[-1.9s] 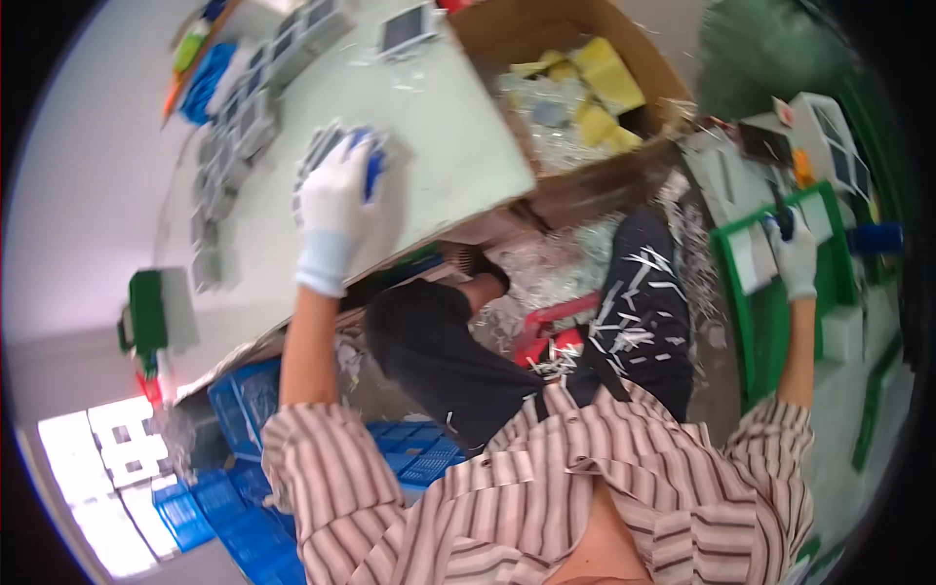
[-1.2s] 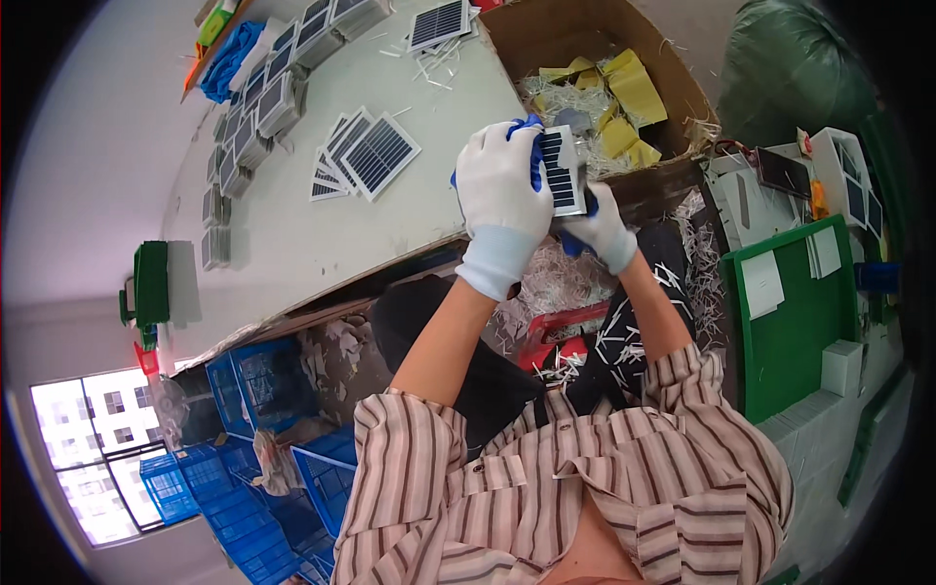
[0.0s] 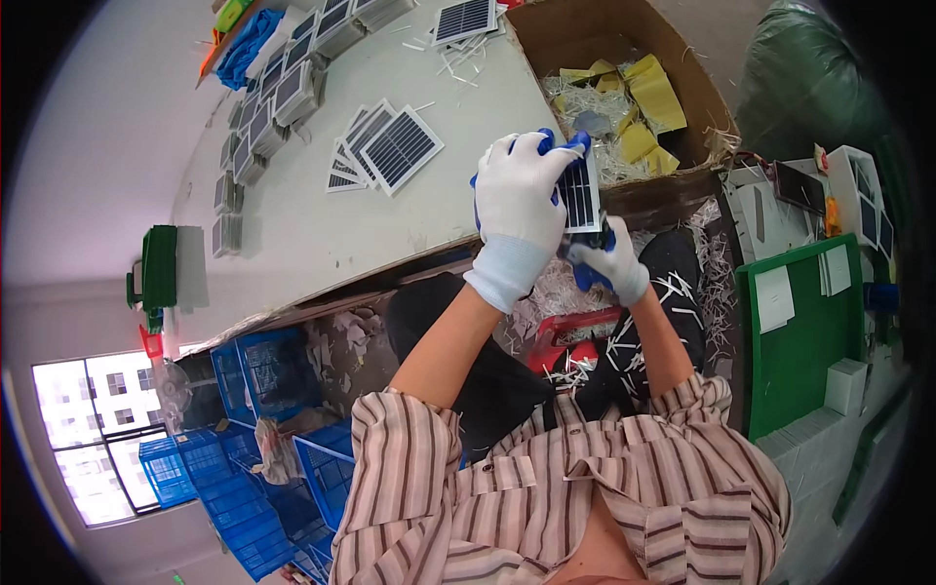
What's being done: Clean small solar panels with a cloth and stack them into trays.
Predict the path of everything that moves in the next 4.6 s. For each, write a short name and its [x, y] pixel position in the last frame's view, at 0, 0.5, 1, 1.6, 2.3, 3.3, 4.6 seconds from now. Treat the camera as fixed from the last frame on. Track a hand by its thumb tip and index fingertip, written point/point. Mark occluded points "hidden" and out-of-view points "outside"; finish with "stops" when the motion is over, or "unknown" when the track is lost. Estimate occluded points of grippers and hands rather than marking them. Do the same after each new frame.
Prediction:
dark-handled trimming knife: [600, 237] [562, 294] [583, 245] [607, 183] [567, 277] hidden [562, 281]
small white-edged solar panel: [567, 190] [549, 192] [562, 171] [565, 181] [558, 177] [608, 175] [561, 186]
left hand: [547, 179]/[567, 151] [546, 174]/[569, 150] [563, 186]/[561, 148] [554, 175]/[554, 137] [559, 176]/[553, 137] [576, 187]/[580, 147] [561, 171]/[563, 135]
right hand: [569, 246]/[561, 235] [556, 304]/[555, 291] [560, 177]/[568, 161] [579, 209]/[577, 205] [560, 280]/[557, 267] [565, 150]/[553, 149] [554, 283]/[553, 269]

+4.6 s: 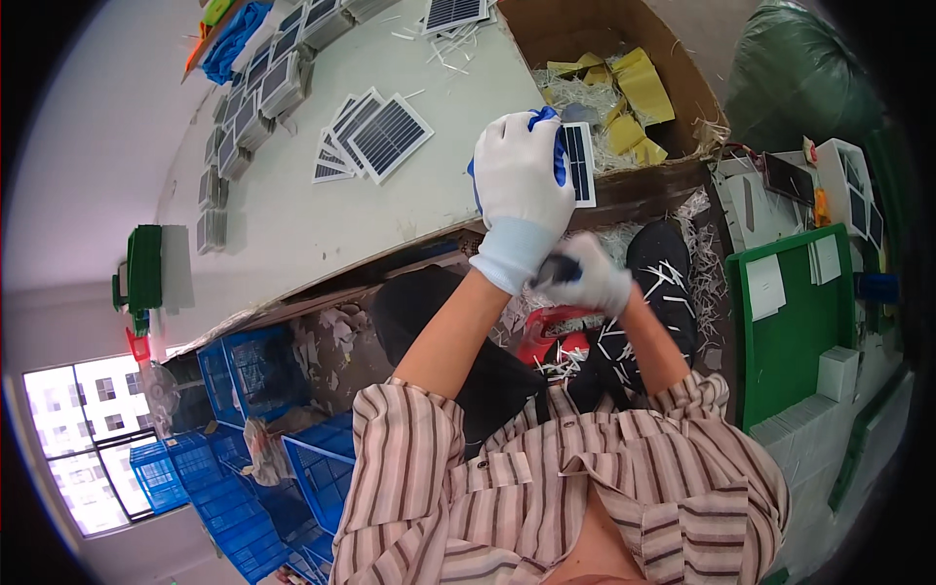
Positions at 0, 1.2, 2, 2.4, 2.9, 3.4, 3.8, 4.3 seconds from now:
dark-handled trimming knife: [556, 271] [594, 110] [803, 269] [761, 225] [577, 249] [576, 105] [607, 194] hidden
small white-edged solar panel: [565, 165] [578, 160] [772, 269] [770, 276] [768, 285] stops
small white-edged solar panel: [389, 137] [389, 137] [405, 139] [561, 152] [583, 172] [584, 173] [574, 180] [579, 167]
left hand: [555, 158]/[558, 122] [560, 164]/[566, 127] [406, 146]/[405, 109] [534, 157]/[534, 115] [564, 155]/[573, 123] [578, 171]/[574, 128] [560, 167]/[564, 132] [570, 166]/[568, 124]
right hand: [547, 272]/[546, 258] [573, 129]/[582, 116] [787, 273]/[792, 278] [744, 239]/[753, 234] [568, 253]/[571, 242] [600, 144]/[558, 129] [568, 215]/[571, 207] [574, 185]/[569, 163]

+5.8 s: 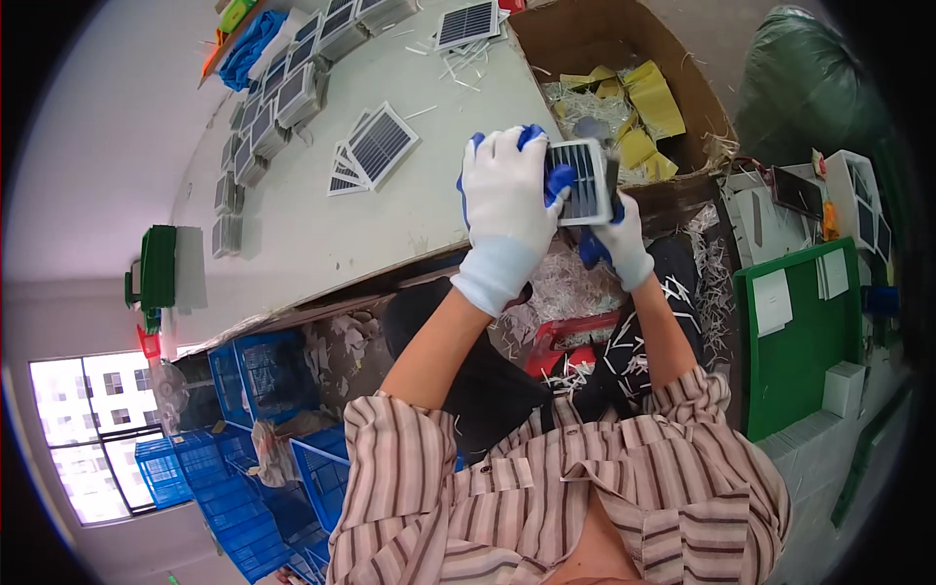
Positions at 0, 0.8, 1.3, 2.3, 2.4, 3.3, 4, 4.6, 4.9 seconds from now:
dark-handled trimming knife: [613, 193] [630, 189] [640, 187] [637, 244] [633, 257] [680, 206] [823, 286] [794, 276] [704, 273]
small white-edged solar panel: [573, 183] [587, 175] [581, 180] [573, 255] [573, 263] [596, 308] [795, 301] [771, 301] [771, 301]
small white-edged solar panel: [380, 145] [380, 145] [380, 145] [380, 145] [380, 145] [380, 145] [380, 145] [382, 147] [433, 153]
small white-edged solar panel: hidden hidden hidden hidden hidden hidden hidden [357, 126] [402, 124]
left hand: [551, 177]/[545, 132] [576, 179]/[568, 136] [570, 176]/[567, 133] [573, 296]/[566, 225] [579, 313]/[572, 235] [573, 269]/[603, 271] [603, 292]/[610, 273] [356, 140]/[328, 133] [413, 144]/[375, 121]
right hand: [587, 195]/[576, 188] [577, 186]/[583, 171] [601, 187]/[617, 165] [648, 254]/[646, 220] [652, 257]/[647, 224] [689, 225]/[681, 196] [800, 299]/[802, 292] [780, 285]/[784, 273] [688, 286]/[692, 265]

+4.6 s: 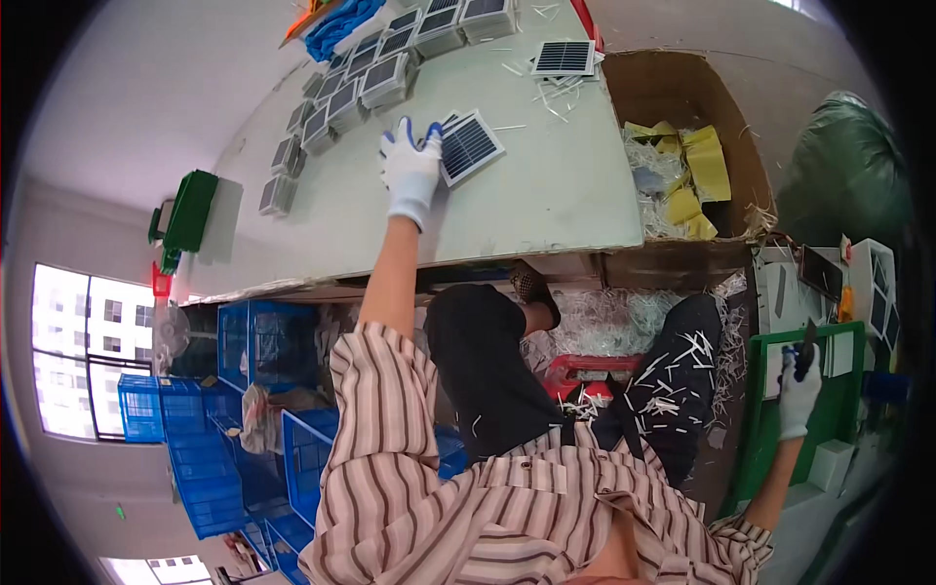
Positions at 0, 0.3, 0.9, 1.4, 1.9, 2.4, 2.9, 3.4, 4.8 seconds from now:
dark-handled trimming knife: [806, 352] [728, 333] [674, 257] [665, 229] [671, 242] [664, 268] [654, 181] [614, 312] [652, 274]
small white-edged solar panel: [468, 148] [517, 167] [614, 204] [643, 214] [644, 221] stops
small white-edged solar panel: [450, 121] [494, 131] [516, 160] stops
left hand: [445, 134]/[418, 119] [498, 153]/[468, 122] [602, 238]/[619, 203] [631, 206]/[636, 180] [633, 211]/[643, 186] [634, 212]/[639, 183] [634, 212]/[638, 174] [634, 218]/[640, 184] [635, 220]/[643, 183]
right hand: [792, 358]/[797, 348] [713, 342]/[719, 325] [644, 264]/[649, 262] [635, 242]/[633, 238] [640, 250]/[640, 244] [632, 266]/[650, 248] [641, 211]/[632, 204] [604, 313]/[606, 296] [624, 261]/[644, 242]

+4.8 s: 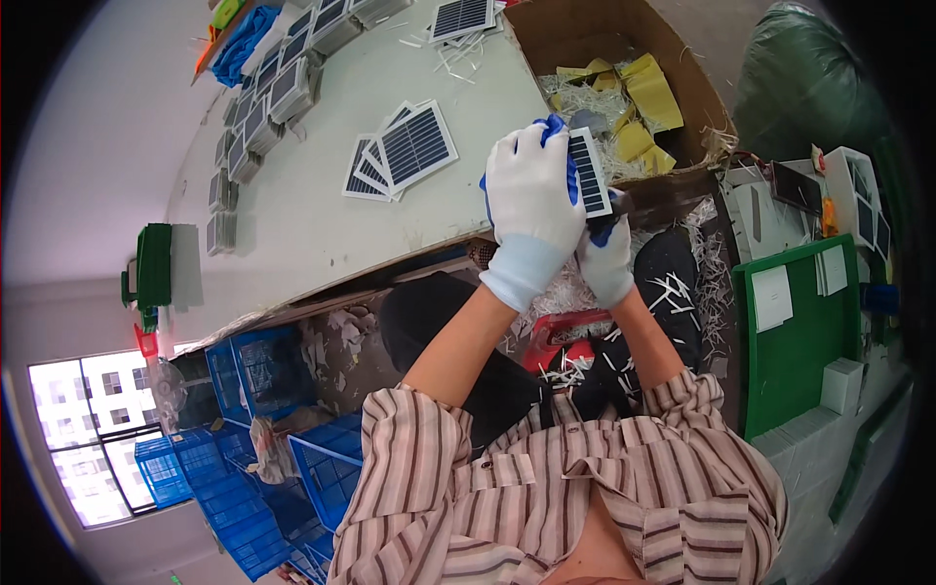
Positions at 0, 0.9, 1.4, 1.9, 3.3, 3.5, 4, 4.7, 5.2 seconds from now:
dark-handled trimming knife: [604, 225] [609, 216] [561, 279] hidden [788, 254] [814, 285] [768, 240] [593, 184] [600, 212]
small white-edged solar panel: [576, 174] [559, 176] [572, 183] [582, 183] [735, 237] [775, 290] [775, 294] stops
small white-edged solar panel: [417, 145] [417, 145] [417, 145] [417, 145] [414, 141] [494, 163] [546, 179] [588, 174] [569, 176]
left hand: [565, 174]/[564, 131] [546, 178]/[544, 137] [561, 169]/[566, 138] [578, 183]/[574, 145] [427, 154]/[424, 117] [479, 195]/[493, 157] [541, 181]/[543, 138] [559, 164]/[567, 134] [567, 170]/[562, 133]
right hand: [570, 217]/[588, 192] [581, 221]/[582, 203] [553, 292]/[549, 277] [586, 151]/[564, 144] [755, 250]/[757, 252] [790, 294]/[796, 298] [748, 248]/[754, 244] [564, 206]/[570, 199] [572, 216]/[590, 196]

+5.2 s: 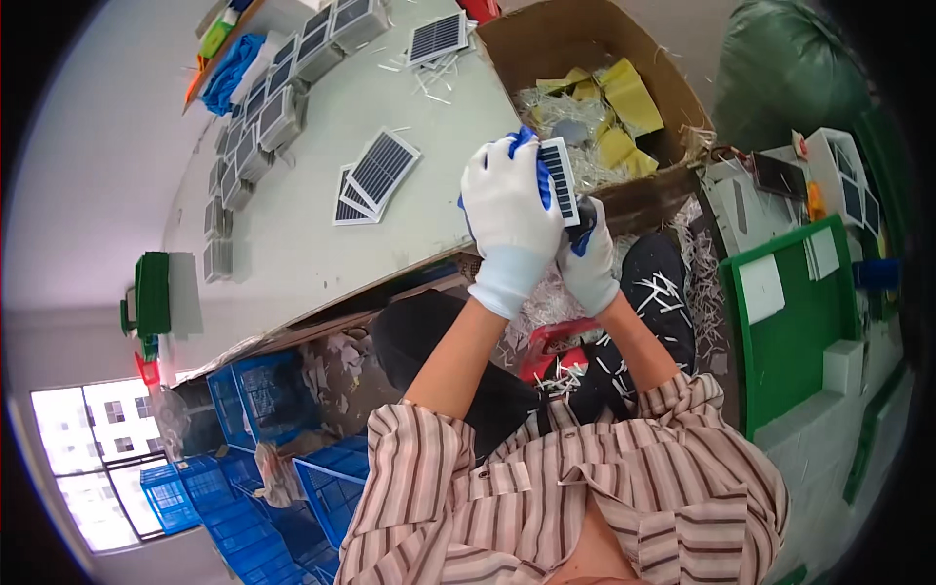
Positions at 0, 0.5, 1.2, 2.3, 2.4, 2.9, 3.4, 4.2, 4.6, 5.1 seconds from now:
dark-handled trimming knife: [584, 218] [557, 130] [589, 214] hidden hidden [586, 188] [663, 196] [771, 220] [789, 268] [587, 192]
small white-edged solar panel: [546, 184] [553, 189] [551, 181] [555, 179] [553, 179] [544, 186] [551, 178] [723, 225] [764, 285] [767, 291]
small white-edged solar panel: [383, 168] [383, 168] [383, 168] [383, 168] [383, 168] [383, 168] [383, 168] [374, 165] [507, 169] [546, 187]
left hand: [545, 179]/[538, 143] [547, 181]/[525, 138] [539, 178]/[530, 138] [546, 182]/[544, 144] [548, 183]/[545, 145] [544, 187]/[539, 147] [544, 183]/[543, 142] [376, 179]/[366, 145] [478, 206]/[494, 162] [525, 180]/[522, 146]
right hand: [556, 224]/[573, 203] [560, 161]/[542, 156] [550, 215]/[563, 192] [561, 187]/[555, 167] [564, 174]/[549, 159] [555, 222]/[556, 218] [545, 195]/[555, 176] [748, 234]/[754, 240] [776, 280]/[782, 281] [560, 213]/[567, 214]

